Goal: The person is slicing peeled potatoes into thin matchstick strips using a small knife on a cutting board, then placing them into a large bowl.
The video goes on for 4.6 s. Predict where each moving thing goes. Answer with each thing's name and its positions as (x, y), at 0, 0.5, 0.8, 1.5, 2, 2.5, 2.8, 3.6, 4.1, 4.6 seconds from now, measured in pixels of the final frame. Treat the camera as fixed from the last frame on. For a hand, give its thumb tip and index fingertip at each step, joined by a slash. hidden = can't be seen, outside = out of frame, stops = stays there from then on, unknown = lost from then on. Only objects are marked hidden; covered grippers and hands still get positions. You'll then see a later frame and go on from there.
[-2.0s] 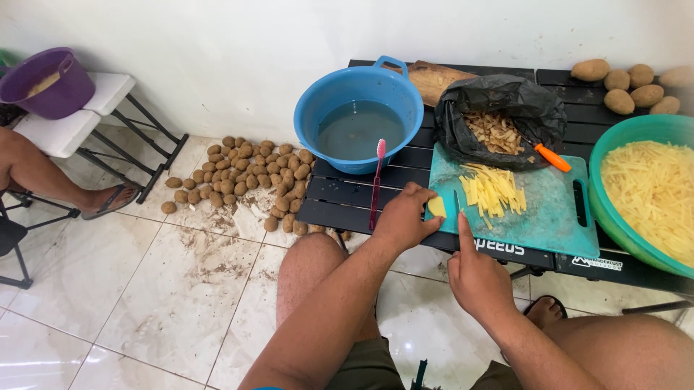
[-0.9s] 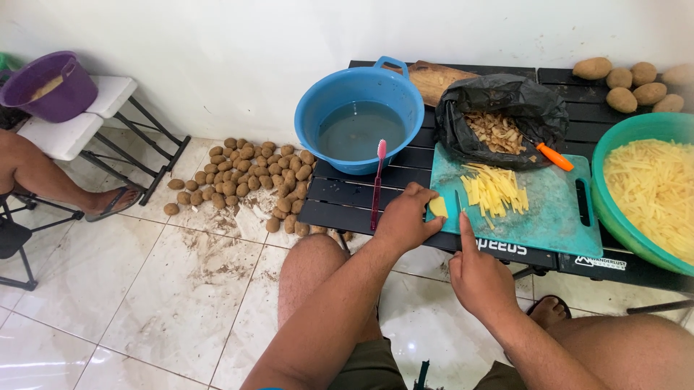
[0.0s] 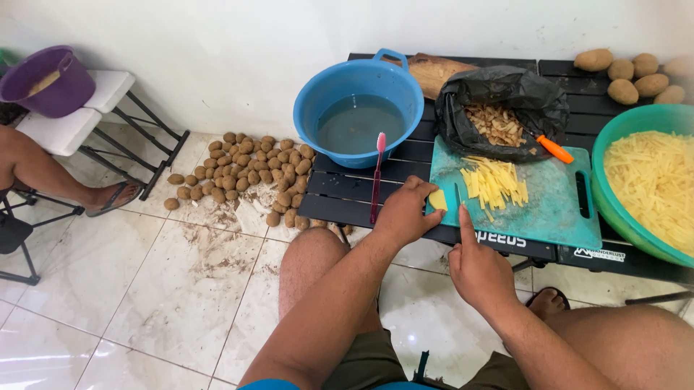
small knife with orange handle: (460, 204) (461, 202) (461, 203) (461, 203) (454, 206) (449, 209) (445, 208) (447, 208) (442, 208) (456, 207)
right hand: (461, 246)/(468, 208) (462, 245)/(469, 206) (462, 245)/(469, 206) (462, 244)/(469, 207) (456, 250)/(459, 209) (451, 251)/(453, 212) (448, 251)/(450, 211) (450, 252)/(452, 213) (444, 250)/(446, 211) (457, 249)/(461, 211)

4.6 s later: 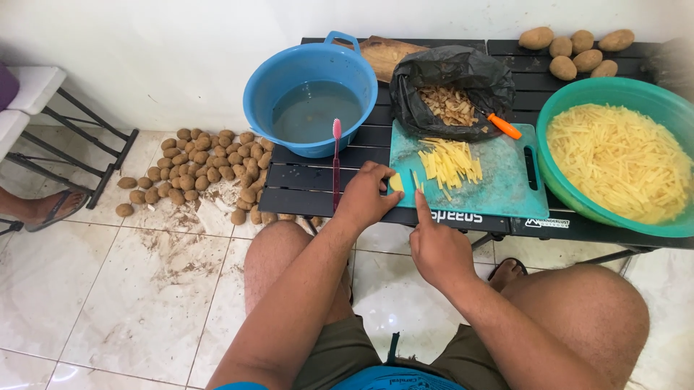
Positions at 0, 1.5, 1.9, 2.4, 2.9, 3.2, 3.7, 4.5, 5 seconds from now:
right hand: (420, 230)/(422, 192) (417, 231)/(415, 194) (410, 233)/(408, 195) (411, 226)/(413, 191) (411, 229)/(408, 192) (410, 229)/(406, 193) (412, 231)/(408, 194) (418, 225)/(418, 189) (411, 231)/(407, 195)

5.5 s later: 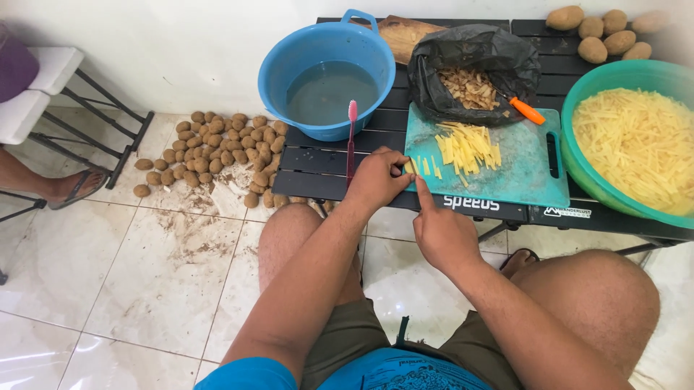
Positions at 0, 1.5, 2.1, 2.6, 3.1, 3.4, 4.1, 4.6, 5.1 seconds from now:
small knife with orange handle: (416, 175) (436, 172) (419, 178) (418, 177) (417, 176) (418, 177) (418, 178) (413, 176) (419, 179)
right hand: (424, 214)/(422, 180) (445, 209)/(444, 175) (426, 217)/(423, 180) (425, 216)/(420, 179) (424, 215)/(421, 179) (425, 217)/(422, 181) (426, 218)/(421, 180) (422, 216)/(418, 179) (427, 219)/(423, 181)

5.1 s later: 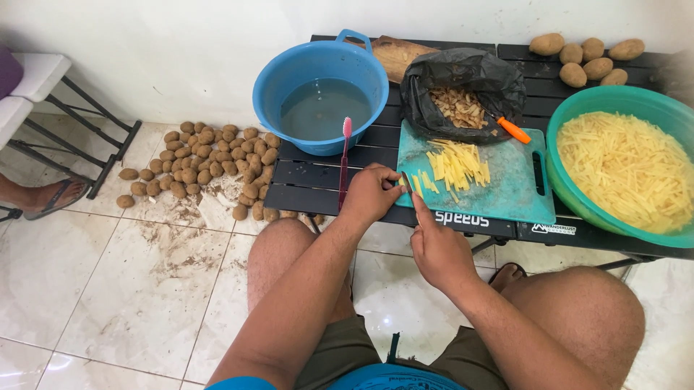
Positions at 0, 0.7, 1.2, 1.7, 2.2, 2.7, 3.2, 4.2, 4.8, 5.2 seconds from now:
small knife with orange handle: (412, 193) (407, 191) (419, 193) (409, 196) (413, 194) (411, 196) (411, 195) (427, 203) (445, 197) (446, 204)
left hand: (398, 192)/(397, 180) (397, 190)/(397, 180) (393, 188)/(394, 188) (390, 192)/(392, 194) (395, 191)/(394, 186) (396, 191)/(396, 184) (396, 190)/(397, 183) (401, 193)/(400, 183) (423, 194)/(429, 174) (412, 196)/(423, 171)
right hand: (420, 232)/(416, 195) (414, 230)/(412, 194) (425, 232)/(423, 196) (417, 237)/(413, 199) (421, 235)/(417, 197) (421, 236)/(416, 199) (420, 236)/(418, 198) (431, 226)/(428, 190) (448, 212)/(447, 188) (452, 222)/(450, 202)

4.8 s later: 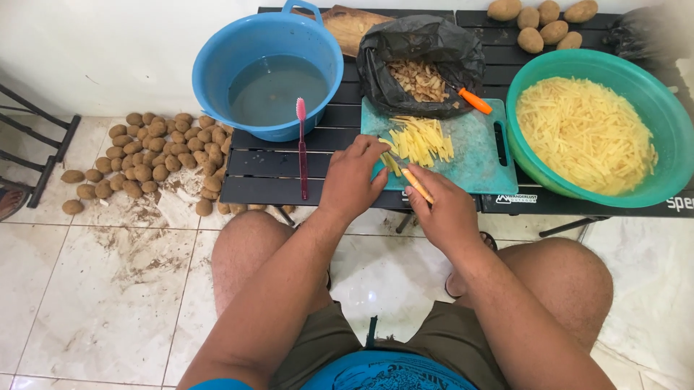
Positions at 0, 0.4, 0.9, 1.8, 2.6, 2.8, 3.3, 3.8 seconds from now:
small knife with orange handle: (406, 173) (407, 180) (403, 181) (480, 164) (481, 181) (497, 192) (497, 209) (502, 233)
teal cutting board: (437, 146) (437, 146) (437, 146) (441, 147) (427, 169) (429, 174) (421, 191) (421, 208)
pile of potato matchsticks: (420, 141) (420, 141) (420, 141) (430, 146) (410, 167) (413, 170) (405, 185) (407, 198)
left hand: (383, 172)/(388, 150) (373, 175)/(383, 148) (369, 176)/(373, 149) (423, 115)/(423, 96) (387, 167)/(373, 149) (382, 181)/(370, 162) (370, 185)/(360, 170) (377, 195)/(364, 178)
right hand: (409, 188)/(407, 164) (414, 198)/(411, 177) (415, 203)/(408, 178) (487, 183)/(490, 183) (486, 201)/(486, 196) (502, 210)/(500, 212) (498, 232)/(487, 237) (490, 249)/(473, 254)

